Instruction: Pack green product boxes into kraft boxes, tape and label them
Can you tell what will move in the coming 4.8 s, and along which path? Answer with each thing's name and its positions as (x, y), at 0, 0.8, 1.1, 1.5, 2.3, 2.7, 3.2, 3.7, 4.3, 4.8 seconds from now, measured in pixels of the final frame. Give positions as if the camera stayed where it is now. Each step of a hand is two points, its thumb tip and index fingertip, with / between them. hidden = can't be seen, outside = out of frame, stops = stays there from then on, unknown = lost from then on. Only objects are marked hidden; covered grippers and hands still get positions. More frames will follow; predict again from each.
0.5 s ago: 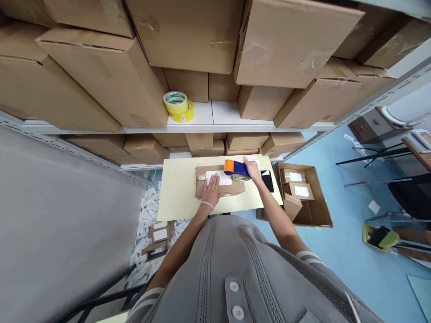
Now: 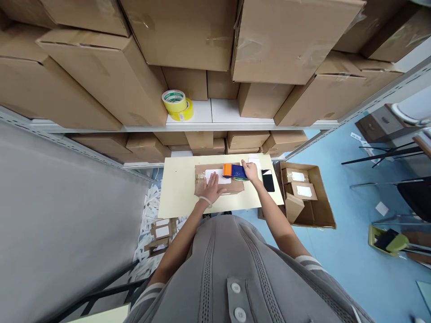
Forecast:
orange and blue tape dispenser: (235, 171) (235, 172) (232, 172) (226, 172) (228, 171) (228, 172) (227, 172) (258, 170) (258, 173) (249, 173)
right hand: (242, 159)/(247, 171) (240, 161)/(246, 172) (237, 162)/(242, 174) (231, 161)/(237, 173) (233, 161)/(238, 173) (232, 161)/(237, 173) (230, 162)/(235, 172) (262, 159)/(268, 169) (260, 163)/(265, 168) (249, 163)/(253, 165)

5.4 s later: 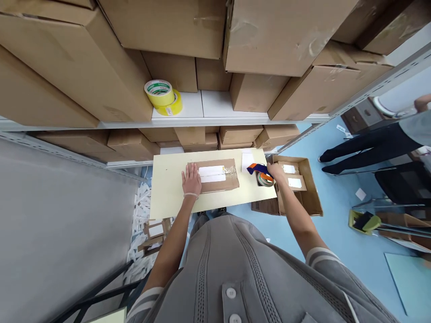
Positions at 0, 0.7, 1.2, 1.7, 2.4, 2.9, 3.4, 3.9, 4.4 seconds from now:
orange and blue tape dispenser: (261, 173) (215, 98) (206, 105) (210, 106) stops
small kraft box: (213, 176) (213, 176) (213, 176) (213, 176) (212, 176) (213, 175) (213, 176) (215, 188) (215, 195)
left hand: (199, 176)/(195, 165) (198, 175)/(196, 165) (197, 175)/(196, 164) (197, 174)/(192, 164) (200, 174)/(194, 171) (201, 174)/(194, 171) (199, 174)/(194, 172) (193, 184)/(192, 178) (181, 194)/(198, 194)
right hand: (269, 163)/(271, 169) (218, 102)/(222, 101) (209, 108)/(213, 106) (236, 149)/(238, 148) (229, 171)/(231, 170) (229, 170)/(231, 169) (230, 171)/(232, 170) (240, 179)/(234, 179) (244, 182)/(235, 188)

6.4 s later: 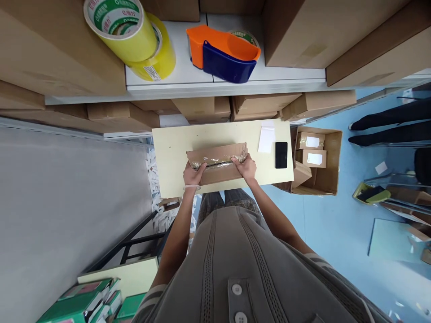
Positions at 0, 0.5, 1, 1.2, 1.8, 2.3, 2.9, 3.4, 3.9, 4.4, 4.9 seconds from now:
white shipping label: hidden hidden hidden hidden (265, 145) (274, 153) (273, 168) (265, 178) (263, 179) (260, 181) (268, 189)
left hand: (204, 164)/(195, 160) (204, 165)/(195, 161) (218, 171)/(203, 159) (227, 171)/(216, 160) (275, 176)/(272, 166) (267, 155)/(274, 162) (272, 163)/(270, 164) (265, 168)/(265, 169) (266, 167)/(265, 168) (261, 169)/(257, 174) (267, 177)/(264, 181)
right hand: (232, 159)/(243, 157) (240, 157)/(242, 155) (259, 148)/(266, 135) (259, 148)/(263, 136) (268, 145)/(261, 141) (280, 165)/(272, 162) (279, 176)/(270, 165) (267, 161)/(265, 162) (271, 160)/(268, 163) (283, 148)/(278, 149) (285, 155)/(279, 152)

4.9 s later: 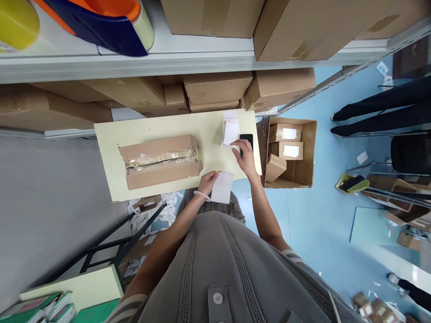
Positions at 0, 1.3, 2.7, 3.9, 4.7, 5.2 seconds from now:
white shipping label: (222, 187) (127, 210) (121, 196) (16, 242) outside outside
white label backing paper: hidden hidden hidden (50, 210) (76, 267) outside
left hand: (220, 174)/(220, 178) (127, 219)/(136, 201) (111, 206)/(122, 204) outside/(4, 264) outside outside
right hand: (234, 149)/(230, 146) (126, 203)/(142, 203) (111, 210)/(119, 209) (59, 200)/(83, 197) (60, 280)/(92, 254) outside

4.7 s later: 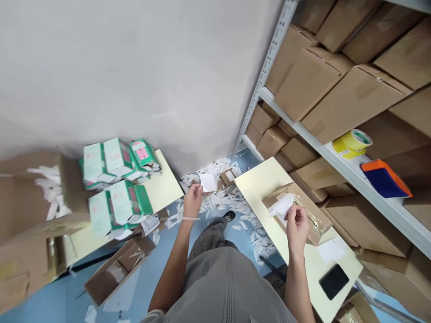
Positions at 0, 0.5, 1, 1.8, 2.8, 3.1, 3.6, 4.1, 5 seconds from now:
white shipping label: (209, 183) (128, 218) (21, 249) (153, 197) (320, 213) (322, 208) (306, 209) (302, 209) (301, 208)
white label backing paper: (281, 205) (199, 210) outside hidden hidden hidden hidden hidden hidden
left hand: (202, 186)/(202, 187) (125, 226)/(135, 226) (14, 261)/(37, 257) (160, 194)/(164, 189) (298, 204)/(292, 205) (302, 198)/(296, 201) (292, 202)/(287, 203) stops
right hand: (293, 207)/(290, 210) (205, 210)/(207, 213) outside (157, 192)/(161, 194) (347, 224)/(344, 232) (348, 218)/(342, 228) (321, 218)/(316, 221) (315, 217)/(310, 219) (312, 216)/(309, 217)

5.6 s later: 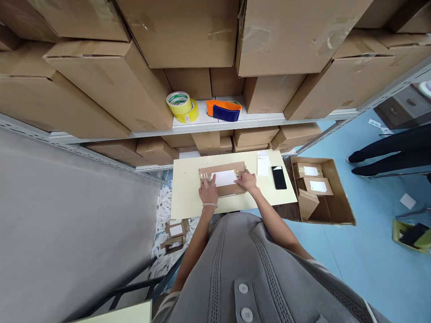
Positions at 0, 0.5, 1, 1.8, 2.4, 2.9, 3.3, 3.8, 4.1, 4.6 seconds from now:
small kraft box: (223, 179) (223, 178) (218, 178) (181, 166) stops
white shipping label: (224, 178) (225, 177) (218, 177) (179, 163) stops
left hand: (214, 186)/(214, 176) (214, 185)/(214, 176) (208, 185)/(203, 176) (172, 173)/(165, 168) (171, 172)/(164, 168) (171, 171)/(164, 167) (189, 196)/(180, 190) (185, 206)/(183, 201) (178, 231)/(179, 234) (180, 300)/(182, 293)
right hand: (235, 181)/(240, 181) (238, 182)/(242, 178) (231, 179)/(238, 176) (191, 160)/(198, 155) (191, 159)/(199, 154) (251, 181)/(251, 179) (258, 187)/(258, 187) (221, 192)/(222, 189) (207, 213)/(208, 209) (221, 245)/(222, 236)

